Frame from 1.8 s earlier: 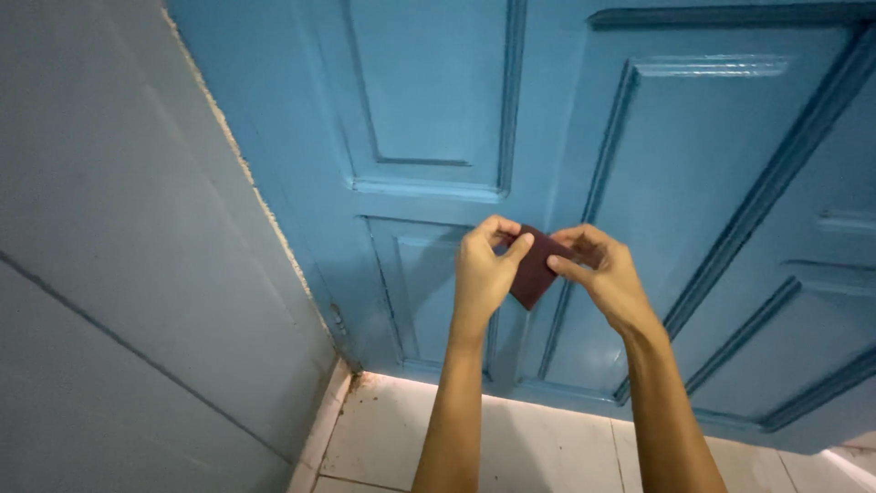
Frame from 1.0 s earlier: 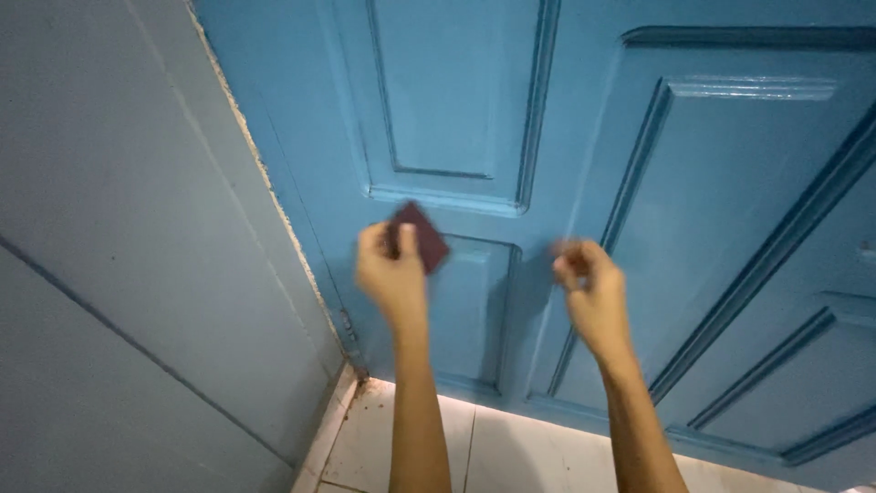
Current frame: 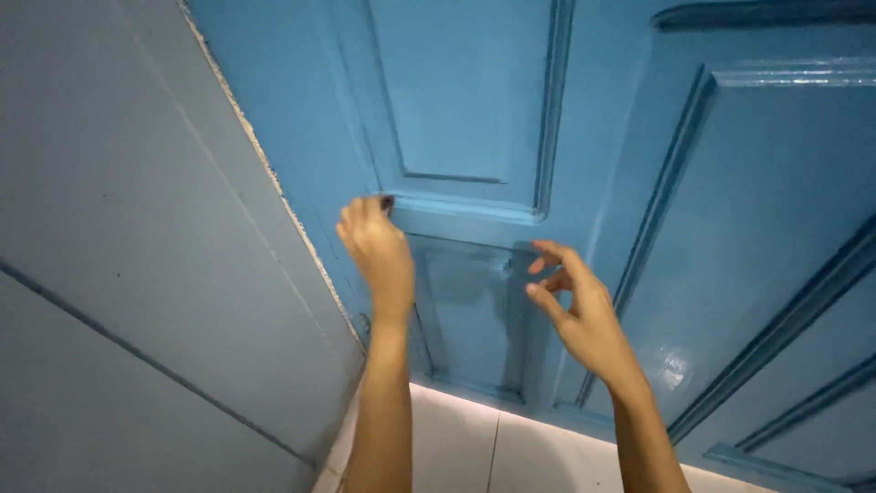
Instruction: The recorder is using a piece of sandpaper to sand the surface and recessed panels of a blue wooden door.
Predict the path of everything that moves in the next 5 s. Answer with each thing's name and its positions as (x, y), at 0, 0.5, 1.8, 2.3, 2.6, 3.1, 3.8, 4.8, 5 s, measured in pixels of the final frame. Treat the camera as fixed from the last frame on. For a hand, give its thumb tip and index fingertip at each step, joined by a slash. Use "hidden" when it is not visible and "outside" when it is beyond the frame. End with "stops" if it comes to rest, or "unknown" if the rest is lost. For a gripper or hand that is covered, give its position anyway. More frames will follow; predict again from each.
dark maroon piece of sandpaper: (381, 208) (421, 217) (483, 227) (532, 229) (468, 205) (519, 209) (514, 206) (520, 221) (496, 223)
left hand: (387, 218)/(390, 202) (412, 223)/(417, 210) (473, 235)/(475, 219) (514, 238)/(515, 219) (477, 217)/(479, 203) (509, 220)/(511, 204) (520, 221)/(521, 209) (515, 243)/(520, 214) (492, 236)/(494, 213)
right hand: (526, 292)/(532, 245) (528, 288)/(530, 250) (561, 259)/(556, 268) (556, 271)/(570, 253) (555, 272)/(566, 252) (557, 269)/(568, 251) stops

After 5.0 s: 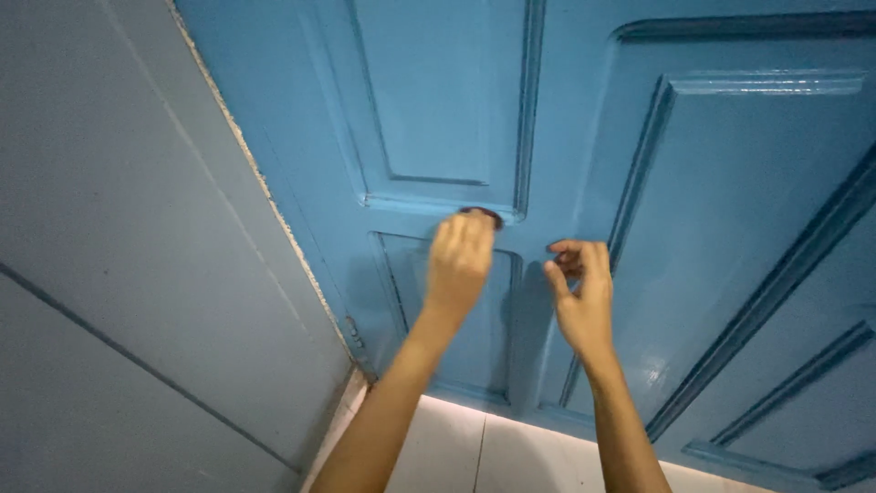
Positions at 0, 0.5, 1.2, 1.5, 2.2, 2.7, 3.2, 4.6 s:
dark maroon piece of sandpaper: (482, 220) (435, 201) (363, 197) (361, 200) (361, 190) (384, 201) (436, 212) (461, 271)
left hand: (478, 233)/(480, 211) (444, 231)/(440, 199) (381, 226)/(368, 189) (369, 236)/(363, 196) (361, 225)/(358, 178) (377, 230)/(386, 188) (431, 248)/(438, 210) (477, 288)/(476, 264)

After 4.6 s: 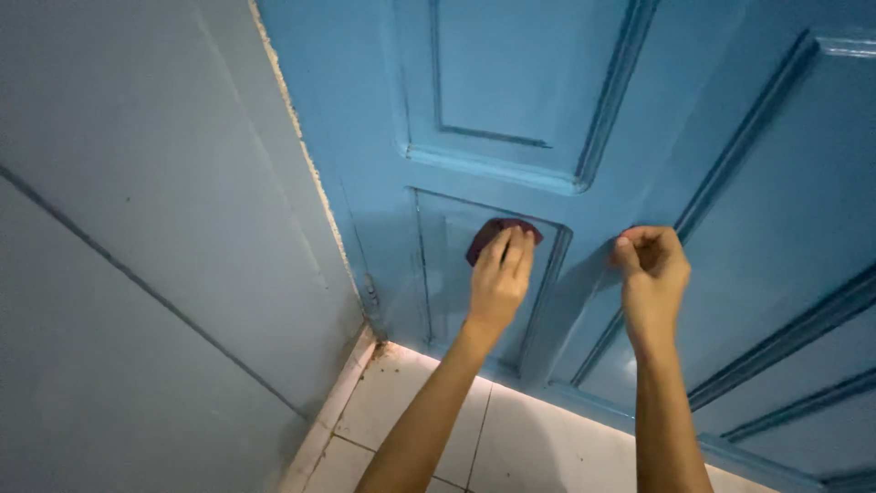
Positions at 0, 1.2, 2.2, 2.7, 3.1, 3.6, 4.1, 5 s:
dark maroon piece of sandpaper: (501, 237) (511, 242) (510, 252) (508, 282) (511, 241) (508, 309) (508, 303) (455, 329)
left hand: (515, 257)/(521, 232) (527, 256)/(532, 237) (523, 279)/(539, 261) (511, 302)/(525, 288) (532, 262)/(534, 260) (502, 330)/(520, 317) (502, 323)/(516, 311) (458, 344)/(464, 330)

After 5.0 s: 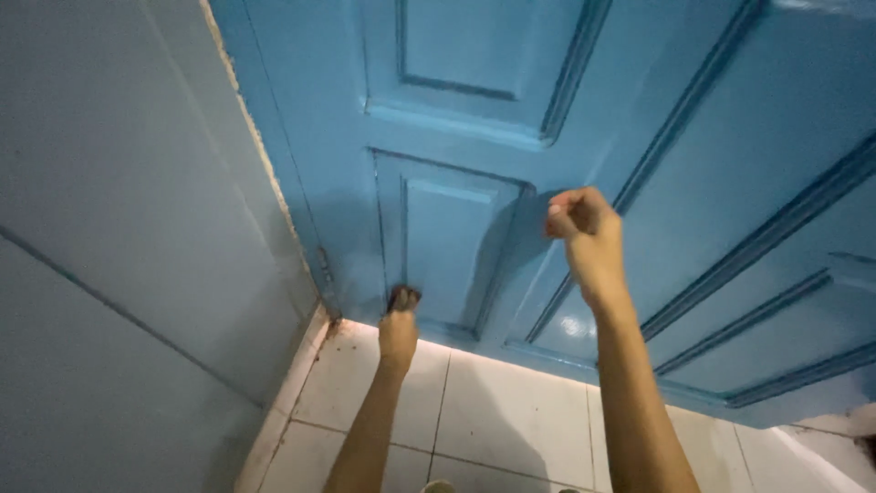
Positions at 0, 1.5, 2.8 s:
dark maroon piece of sandpaper: (404, 299) (545, 225) (652, 216)
left hand: (407, 313)/(412, 299) (535, 216)/(535, 195) (648, 208)/(657, 176)
right hand: (556, 207)/(556, 208) (564, 235)/(577, 195) (672, 234)/(702, 184)

